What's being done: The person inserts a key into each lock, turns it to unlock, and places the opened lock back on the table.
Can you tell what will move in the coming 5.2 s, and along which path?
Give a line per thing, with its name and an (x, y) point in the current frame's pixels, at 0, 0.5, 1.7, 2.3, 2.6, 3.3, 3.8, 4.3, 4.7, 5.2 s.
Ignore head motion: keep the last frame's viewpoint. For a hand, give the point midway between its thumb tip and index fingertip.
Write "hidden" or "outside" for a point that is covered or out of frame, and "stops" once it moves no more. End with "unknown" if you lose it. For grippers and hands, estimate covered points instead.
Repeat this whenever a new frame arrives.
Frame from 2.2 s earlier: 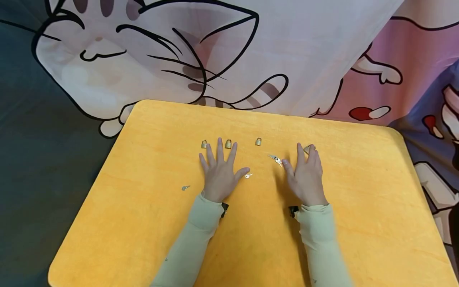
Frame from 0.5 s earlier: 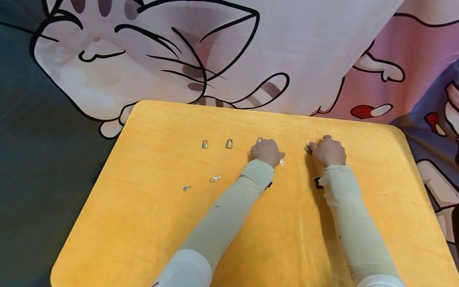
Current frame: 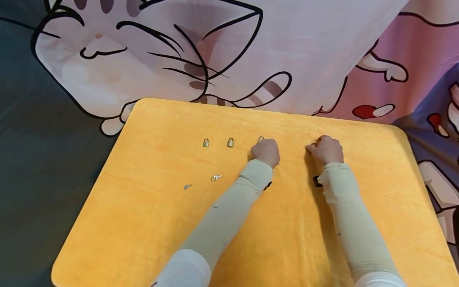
large brass padlock: (311, 146) (311, 144) (291, 143) (278, 151) (276, 153) stops
bunch of silver keys: (278, 156) (274, 152) (264, 154) (263, 159) (260, 161) (261, 162) (263, 161) stops
left hand: (275, 156) (268, 152) (262, 151) (263, 159) (262, 159) (262, 160) (263, 159) stops
right hand: (313, 147) (308, 149) (290, 141) (278, 148) (276, 151) (276, 155) stops

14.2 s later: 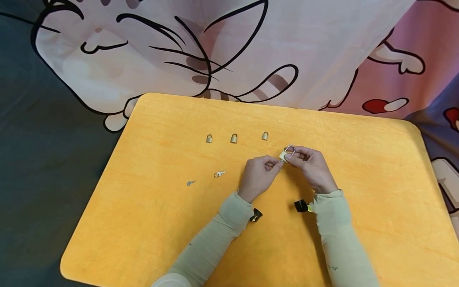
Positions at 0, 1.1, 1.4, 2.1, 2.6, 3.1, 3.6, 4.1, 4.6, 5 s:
large brass padlock: (285, 155) (327, 153) (330, 154) stops
bunch of silver keys: (280, 162) (318, 165) (322, 163) (326, 163) stops
small brass padlock: (265, 136) (265, 136) (265, 136) (265, 136) (265, 136) (265, 136) (265, 135) (265, 136) (270, 141) (277, 144)
small silver key: hidden (254, 171) (254, 171) (254, 171) (255, 171) (255, 171) (255, 171) (255, 166) (258, 159) (259, 160)
left hand: (283, 164) (255, 159) (252, 163) (256, 171) (256, 173) (256, 174) (255, 174) (255, 169) (257, 162) (259, 162)
right hand: (286, 153) (329, 149) (333, 150) (339, 147) (311, 138) (280, 134) (265, 134) (265, 139) (270, 140) (274, 143)

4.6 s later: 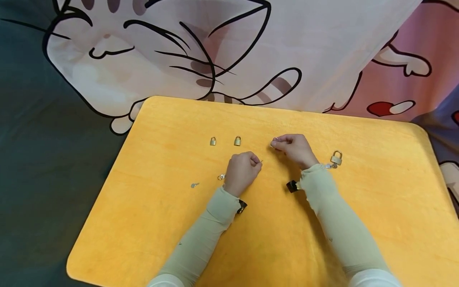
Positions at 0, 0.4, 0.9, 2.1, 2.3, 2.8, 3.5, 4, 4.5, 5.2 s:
small brass padlock: (273, 143) (280, 146) (278, 149) (277, 151) (276, 152) (276, 153) stops
small silver key: (261, 162) (262, 162) (268, 158) (268, 155) (270, 156) (271, 158) stops
left hand: (260, 164) (263, 164) (267, 160) (268, 156) (268, 156) (270, 159) (273, 165) stops
right hand: (273, 143) (278, 146) (277, 149) (277, 151) (277, 153) stops

